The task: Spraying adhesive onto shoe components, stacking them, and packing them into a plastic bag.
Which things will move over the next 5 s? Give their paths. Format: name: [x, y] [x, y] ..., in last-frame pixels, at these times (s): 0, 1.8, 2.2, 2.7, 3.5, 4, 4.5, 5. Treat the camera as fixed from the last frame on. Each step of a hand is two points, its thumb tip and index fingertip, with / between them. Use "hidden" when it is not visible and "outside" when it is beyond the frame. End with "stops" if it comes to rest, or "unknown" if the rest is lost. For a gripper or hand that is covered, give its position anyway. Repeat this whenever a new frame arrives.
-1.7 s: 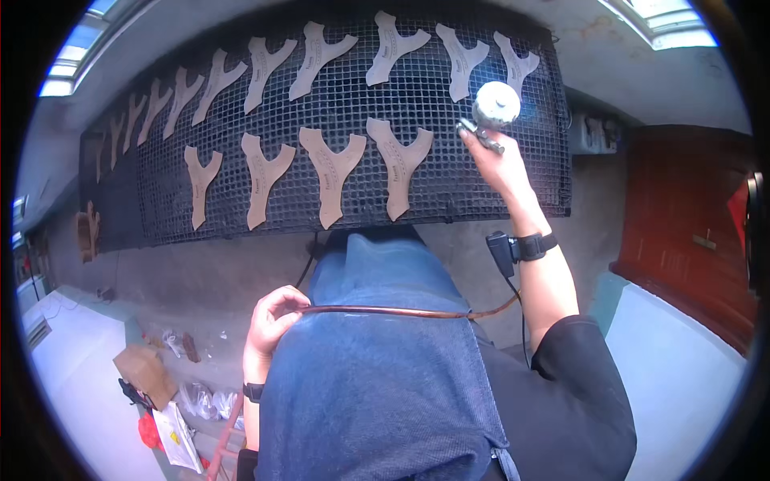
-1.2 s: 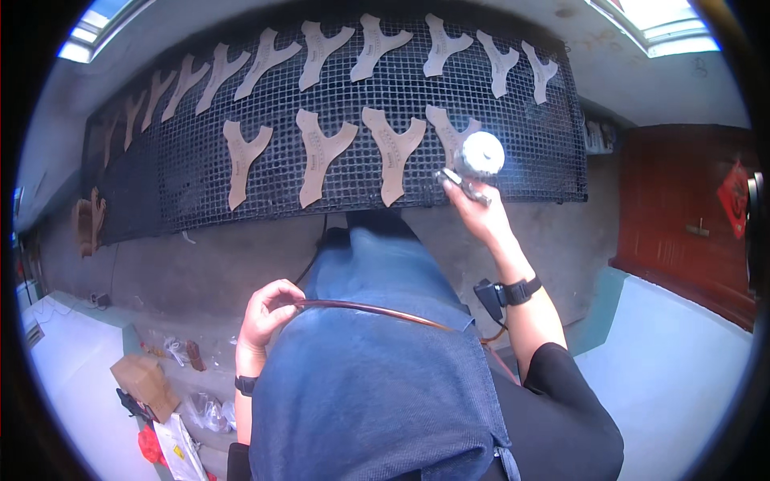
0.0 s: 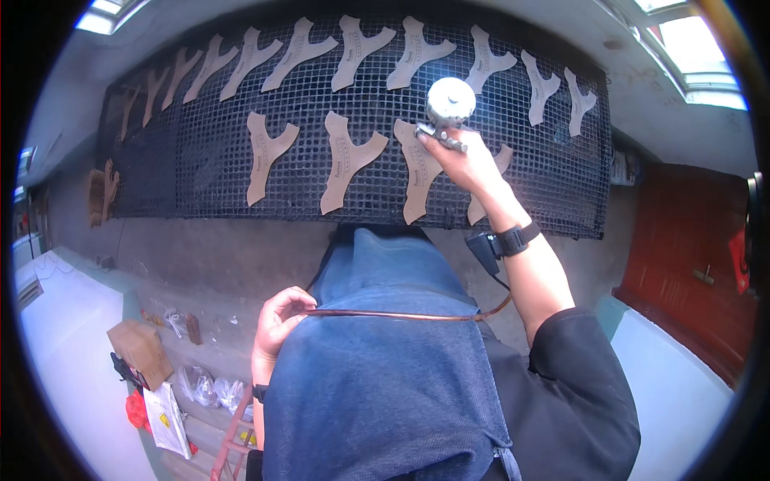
silver spray gun: [448, 111] [467, 237] [430, 175] [408, 133] [366, 169] [377, 207] [443, 130] [345, 163]
brown air hose: [391, 315] [325, 323] [297, 319] [299, 305] [279, 313] [284, 318] [292, 304] [238, 310]
left hand: [307, 317]/[310, 306] [248, 304]/[253, 294] [232, 302]/[238, 292] [229, 290]/[234, 281] [217, 303]/[224, 293] [221, 303]/[226, 293] [222, 288]/[227, 279] [189, 295]/[194, 287]
right hand: [424, 141]/[432, 141] [436, 251]/[444, 250] [388, 194]/[400, 190] [376, 158]/[390, 160] [339, 201]/[356, 199] [349, 235]/[366, 237] [404, 152]/[416, 153] [312, 186]/[325, 183]

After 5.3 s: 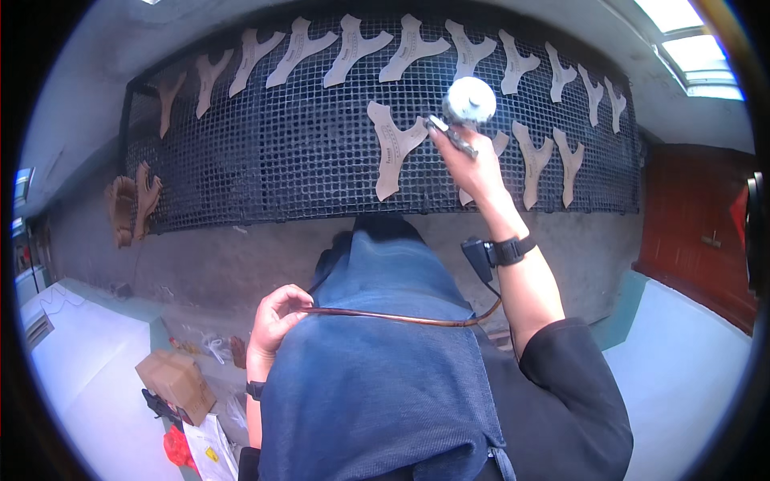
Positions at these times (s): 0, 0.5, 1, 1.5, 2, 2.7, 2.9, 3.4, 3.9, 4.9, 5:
silver spray gun: [464, 111] [463, 85] [400, 87] [411, 201] [451, 128] [484, 135] [476, 163] [466, 246] [576, 290] [670, 228] [675, 209]
brown air hose: [391, 317] [394, 298] [384, 301] [372, 315] [374, 307] [384, 303] [379, 311] [401, 326] [471, 306] [588, 265] [593, 256]
left hand: [306, 315]/[307, 303] [303, 293]/[305, 282] [298, 308]/[301, 296] [296, 319]/[300, 306] [305, 304]/[308, 292] [312, 303]/[315, 291] [308, 317]/[311, 305] [326, 326]/[331, 314] [460, 293]/[463, 284] [610, 239]/[609, 233] [605, 232]/[604, 225]
right hand: [433, 137]/[440, 136] [439, 123]/[445, 126] [396, 131]/[407, 135] [407, 230]/[425, 227] [431, 163]/[443, 167] [451, 162]/[454, 162] [445, 178]/[449, 175] [441, 247]/[450, 245] [529, 286]/[526, 280] [648, 224]/[640, 225] [651, 203]/[643, 203]

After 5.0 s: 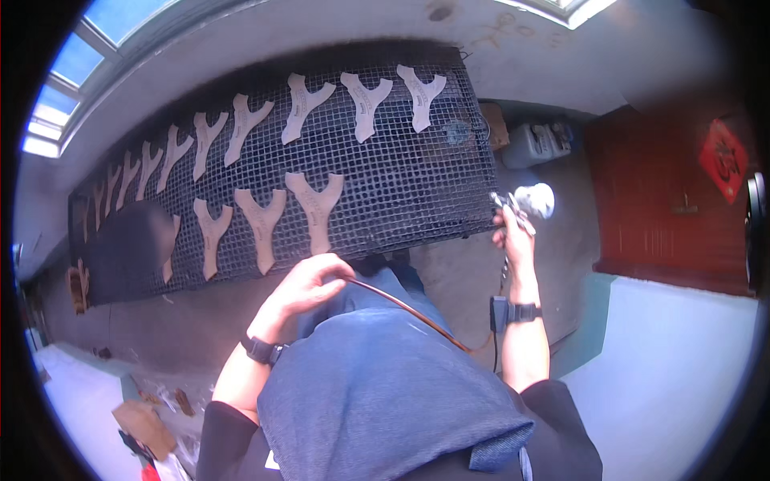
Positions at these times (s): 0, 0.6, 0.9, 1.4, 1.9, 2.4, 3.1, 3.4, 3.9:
silver spray gun: [526, 204] [481, 117] [484, 117] [465, 125] [465, 125] [465, 125] hidden hidden hidden
brown air hose: [409, 308] [459, 228] [440, 241] [466, 224] stops
Y-shaped shoe piece: [421, 94] [421, 94] [421, 94] [421, 94] [422, 96] [365, 106] [304, 108] [253, 122] [303, 94]
Y-shaped shoe piece: [365, 102] [365, 102] [365, 102] [365, 102] [365, 102] [353, 85] hidden hidden hidden
left hand: [343, 287]/[348, 276] [340, 376]/[335, 369] [366, 388]/[361, 381] [338, 382]/[335, 375] [360, 386]/[355, 381] [374, 392]/[369, 387] [404, 408]/[400, 405] [371, 416]/[368, 413] [330, 418]/[328, 415]
right hand: [505, 208]/[497, 211] [456, 119]/[454, 124] [469, 127]/[470, 124] [441, 154]/[441, 141] [429, 112]/[418, 105] [366, 118]/[363, 116] [299, 121]/[292, 120] [252, 132]/[238, 135] [306, 103]/[297, 105]

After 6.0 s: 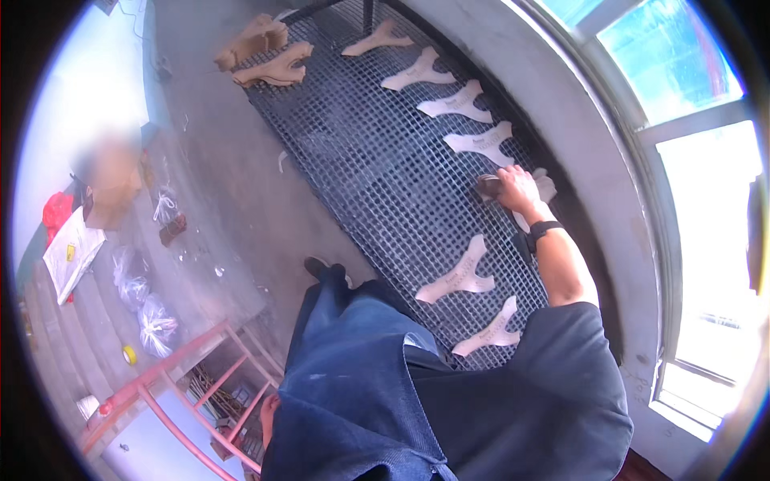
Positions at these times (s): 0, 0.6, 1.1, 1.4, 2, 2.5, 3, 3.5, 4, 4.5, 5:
Y-shaped shoe piece: [515, 190] [481, 118] [428, 73] [415, 48] [356, 33] [282, 65] hidden hidden hidden hidden hidden
Y-shaped shoe piece: [420, 71] [420, 71] [431, 57] hidden hidden hidden hidden hidden hidden hidden hidden
left hand: [276, 397]/[275, 389] [219, 353]/[221, 346] [215, 314]/[219, 310] [211, 324]/[213, 317] [215, 299]/[219, 299] [174, 220]/[178, 217] [187, 235]/[193, 233] [197, 179]/[202, 178] [317, 243]/[326, 240] [358, 276]/[355, 272] [337, 343]/[338, 336]
right hand: [503, 187]/[500, 171] [465, 122]/[462, 105] [427, 87]/[416, 75] [406, 62]/[400, 49] [351, 44]/[341, 24] [274, 84]/[263, 70] [271, 84]/[260, 66] [291, 250]/[308, 240] [362, 386]/[373, 384] [458, 421]/[472, 416] [500, 404]/[504, 395]

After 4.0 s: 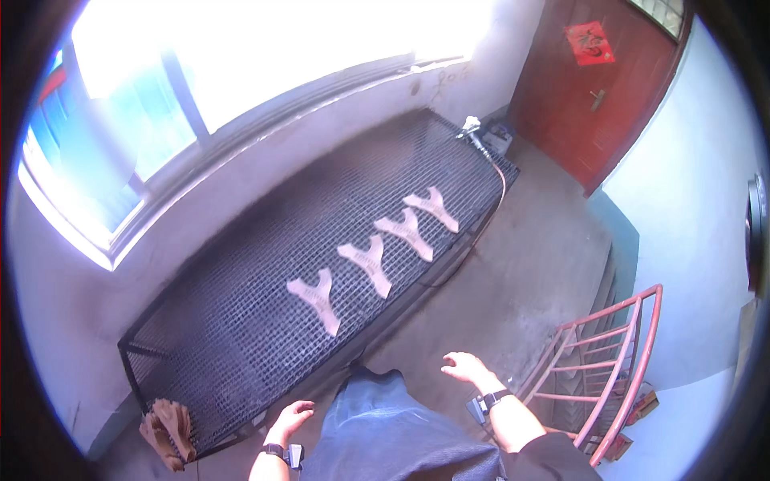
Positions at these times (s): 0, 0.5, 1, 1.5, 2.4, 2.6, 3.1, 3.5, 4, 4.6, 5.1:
Y-shaped shoe piece: [434, 207] [434, 207] [434, 207] [429, 206] [387, 244] [374, 258] [318, 296] [328, 282] [191, 390] [180, 426] hidden
Y-shaped shoe piece: [368, 261] [368, 261] [368, 261] [368, 261] [368, 261] [361, 244] hidden hidden hidden hidden hidden
left hand: [312, 414]/[313, 407] [344, 381]/[345, 382] [403, 396]/[400, 395] [481, 377]/[471, 378] [507, 389]/[503, 392] [509, 395]/[505, 397] [500, 419]/[495, 420] [460, 442]/[455, 441] [410, 479]/[406, 477] outside [192, 465]/[191, 459]
right hand: [442, 370]/[444, 358] [467, 273]/[462, 259] [451, 233]/[440, 232] [447, 212]/[436, 219] [393, 253]/[389, 255] [377, 267]/[367, 272] [330, 302]/[317, 310] [337, 294]/[328, 299] [199, 407]/[184, 412] [191, 433]/[184, 443] [210, 441]/[209, 436]

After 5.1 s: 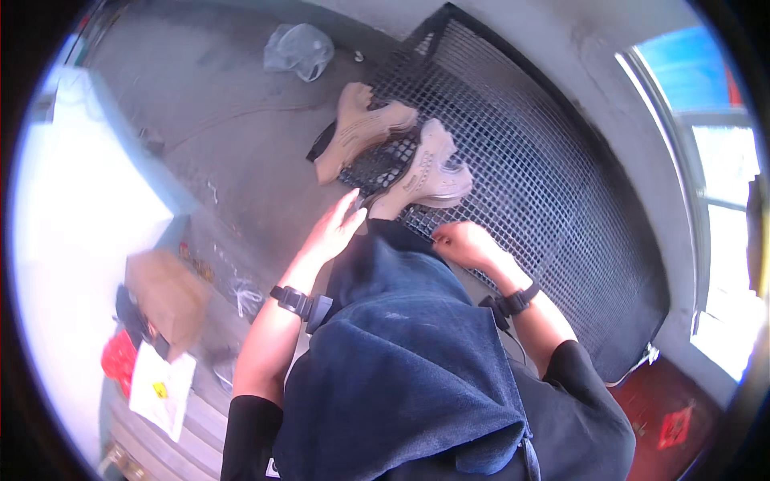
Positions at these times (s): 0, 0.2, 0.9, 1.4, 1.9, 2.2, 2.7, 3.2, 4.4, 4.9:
stack of beige shoe pieces: [428, 174] [434, 168] [430, 179] [462, 192] [434, 190] [450, 180] [444, 184] [444, 184] [452, 197] [443, 192]
stack of tan shoe pieces: [359, 129] [359, 129] [359, 129] [359, 129] [359, 129] [359, 129] [371, 135] [367, 148] [450, 188] [441, 184]
left hand: [362, 215]/[358, 194] [394, 206]/[387, 176] [401, 198]/[394, 170] [391, 236]/[439, 159] [436, 195]/[449, 165] [372, 163]/[377, 123] [330, 162]/[323, 154] [333, 177]/[337, 164] [446, 182]/[450, 161] [431, 173]/[421, 173]
right hand: [438, 246]/[436, 234] [432, 221]/[436, 206] [409, 198]/[397, 196] [415, 238]/[469, 202] [389, 222]/[430, 196] [434, 194]/[427, 189] [399, 236]/[404, 228] [359, 157]/[363, 158] [451, 209]/[460, 196] [453, 206]/[441, 195]

